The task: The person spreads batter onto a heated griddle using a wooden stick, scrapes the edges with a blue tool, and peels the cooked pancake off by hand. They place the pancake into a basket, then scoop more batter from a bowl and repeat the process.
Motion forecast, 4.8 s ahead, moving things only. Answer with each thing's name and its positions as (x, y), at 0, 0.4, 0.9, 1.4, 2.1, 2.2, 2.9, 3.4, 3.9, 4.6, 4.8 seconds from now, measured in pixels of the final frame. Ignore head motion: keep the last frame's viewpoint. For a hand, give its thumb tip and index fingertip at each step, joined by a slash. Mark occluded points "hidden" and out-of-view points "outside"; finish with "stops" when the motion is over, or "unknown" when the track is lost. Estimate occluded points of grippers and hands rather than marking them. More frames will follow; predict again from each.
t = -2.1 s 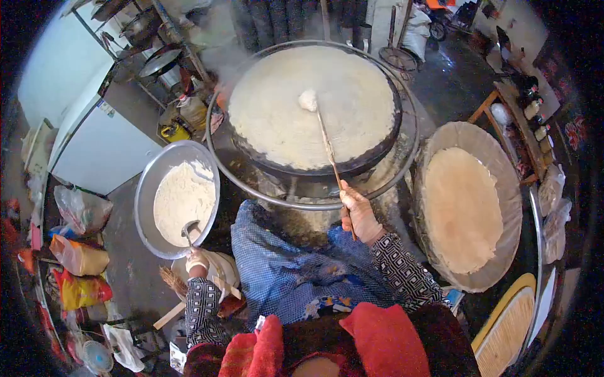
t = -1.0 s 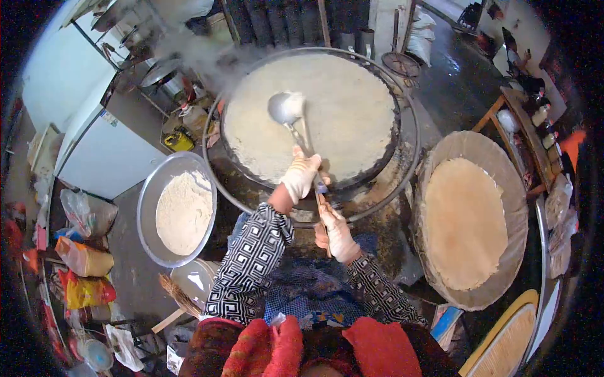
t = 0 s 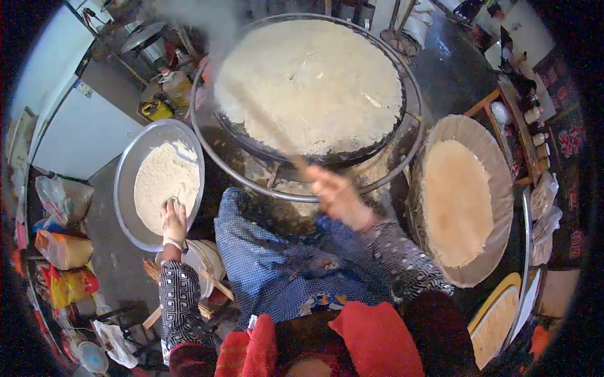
short wooden spreading stick: (272, 132) (368, 109) (292, 152) (271, 147) (322, 122) (314, 125) (301, 129) (305, 110) (375, 118) (333, 144) (361, 125)
left hand: (182, 208)/(171, 199) (247, 188)/(240, 177) (348, 232)/(343, 211) (335, 257)/(322, 252) (288, 203)/(282, 192) (297, 205)/(290, 194) (286, 200)/(276, 190) (279, 186)/(268, 177) (290, 204)/(274, 190) (318, 206)/(314, 196) (304, 203)/(299, 194)
right hand: (321, 178)/(315, 166) (393, 150)/(389, 142) (332, 191)/(324, 179) (292, 191)/(289, 177) (334, 172)/(332, 157) (329, 175)/(328, 160) (317, 177)/(315, 165) (328, 164)/(325, 151) (377, 156)/(377, 145) (378, 192)/(372, 171) (395, 174)/(390, 158)

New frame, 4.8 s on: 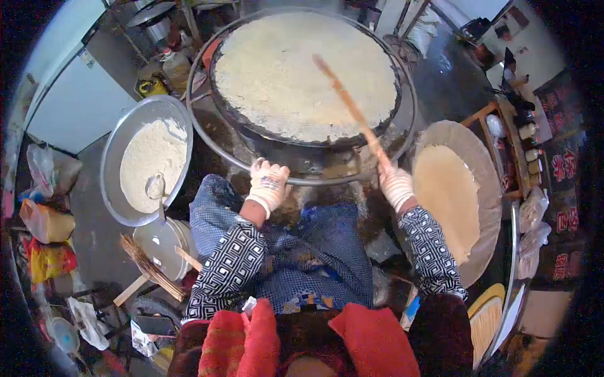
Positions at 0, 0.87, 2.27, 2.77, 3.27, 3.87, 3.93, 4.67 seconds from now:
short wooden spreading stick: (353, 111) (274, 121) (239, 148) (141, 259) (159, 275) stops
long flat wooden stick: (187, 257) (187, 257) (187, 257) (187, 257) (213, 225) (347, 162) (362, 166) (232, 137)
round rotating griddle with ring rail: (305, 79) (305, 74) (287, 85) stops
left hand: (288, 185)/(284, 175) (302, 186)/(303, 167) (270, 184)/(267, 180) (258, 247)/(263, 229) (257, 241)/(261, 234) (339, 173)/(353, 136) (350, 165)/(363, 132) (221, 116)/(219, 92)
right hand: (383, 166)/(380, 149) (325, 173)/(317, 157) (278, 229)/(278, 210) (138, 261)/(144, 248) (241, 220)/(237, 211) (351, 251)/(357, 234) (355, 246)/(359, 231) (258, 175)/(256, 163)

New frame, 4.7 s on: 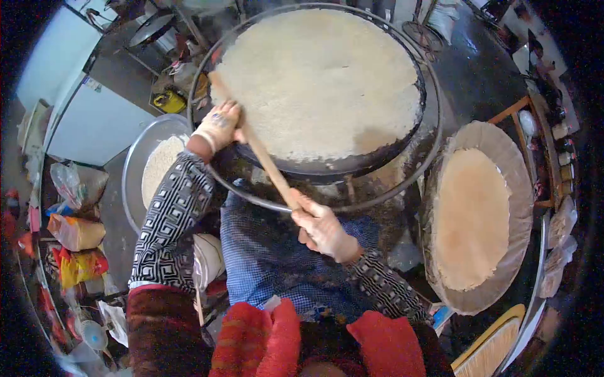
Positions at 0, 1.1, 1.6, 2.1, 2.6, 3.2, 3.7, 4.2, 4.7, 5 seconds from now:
long flat wooden stick: (261, 154) (373, 187) (340, 169) (308, 169) (355, 133) (270, 148) (283, 169) (380, 164) (318, 146) (268, 153)
left hand: (244, 135)/(237, 106) (386, 233)/(395, 191) (344, 158)/(349, 130) (319, 188)/(313, 133) (349, 124)/(341, 96) (239, 192)/(237, 174) (309, 228)/(303, 204) (389, 160)/(399, 129) (315, 127)/(312, 99) (252, 144)/(245, 115)
right hand: (296, 217)/(293, 197) (388, 298)/(394, 277) (372, 256)/(366, 235) (343, 265)/(350, 242) (376, 201)/(366, 184) (301, 221)/(300, 203) (334, 265)/(337, 242) (400, 250)/(395, 230) (342, 218)/(338, 198) (290, 228)/(288, 208)

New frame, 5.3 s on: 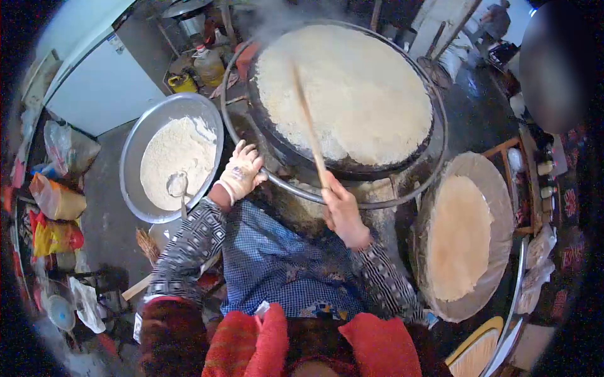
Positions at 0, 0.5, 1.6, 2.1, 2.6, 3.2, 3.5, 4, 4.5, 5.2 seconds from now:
long flat wooden stick: (312, 137) (271, 139) (291, 150) (385, 201) (331, 165) (329, 173) (421, 201) (365, 123) (279, 178) (308, 182)
round rotating griddle with ring rail: (343, 98) (346, 98) (357, 102) (357, 102) (348, 101) stops
left hand: (262, 178)/(262, 161) (328, 226)/(326, 216) (276, 137)/(279, 115) (372, 207)/(388, 174) (263, 178)/(264, 159) (339, 224)/(338, 197) (416, 207)/(433, 172) (358, 118)/(352, 93) (268, 176)/(252, 133) (299, 170)/(296, 135)
right hand: (327, 190)/(327, 174) (307, 215)/(307, 193) (320, 211)/(316, 194) (383, 283)/(383, 265) (343, 232)/(341, 213) (352, 261)/(355, 239) (395, 286)/(400, 271) (391, 184)/(378, 174) (322, 245)/(322, 223) (344, 254)/(335, 238)

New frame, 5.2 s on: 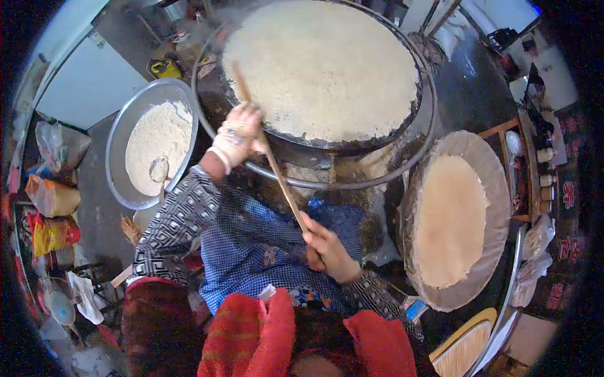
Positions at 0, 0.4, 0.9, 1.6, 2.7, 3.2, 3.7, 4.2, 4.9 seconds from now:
long flat wooden stick: (271, 158) (242, 128) (320, 152) (295, 123) (316, 127) (251, 140) (387, 159) (370, 172) (301, 130)
left hand: (265, 146)/(261, 110) (237, 160)/(233, 148) (340, 179)/(345, 141) (296, 79)/(297, 63) (320, 98)/(319, 75) (226, 153)/(217, 127) (287, 181)/(282, 173) (387, 201)/(407, 156) (295, 104)/(298, 81)
right hand: (307, 236)/(301, 218) (279, 199)/(277, 179) (349, 264)/(354, 241) (327, 163)/(316, 150) (347, 187)/(336, 173) (306, 217)/(307, 193) (387, 203)/(389, 189) (370, 282)/(378, 264) (335, 192)/(326, 178)

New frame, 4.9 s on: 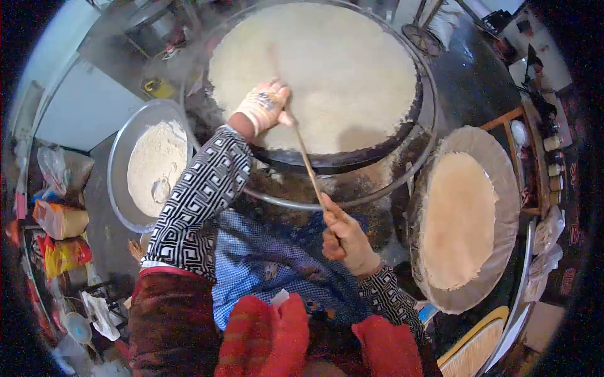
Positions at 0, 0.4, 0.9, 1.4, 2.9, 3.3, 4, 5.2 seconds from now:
long flat wooden stick: (299, 139) (236, 171) (448, 133) (234, 236) (181, 288) stops
blue scraper: (428, 312) (428, 312) hidden hidden (389, 279) (303, 175) (309, 159) (299, 155)
round rotating griddle with ring rail: (313, 82) (313, 82) (307, 81) (309, 85) (309, 85) (309, 85) (284, 80) (288, 104)
left hand: (285, 119)/(286, 94) (209, 175)/(192, 144) (271, 208)/(259, 206) (293, 265)/(295, 248) (304, 250)/(304, 241) (184, 161)/(181, 142) (212, 165)/(212, 160) (218, 215)/(209, 204)
right hand: (330, 215)/(321, 198) (293, 249)/(291, 225) (442, 200)/(441, 187) (259, 305)/(261, 289) (386, 277)/(385, 269) (326, 177)/(318, 167) (326, 151)/(331, 152) (322, 159)/(316, 149)

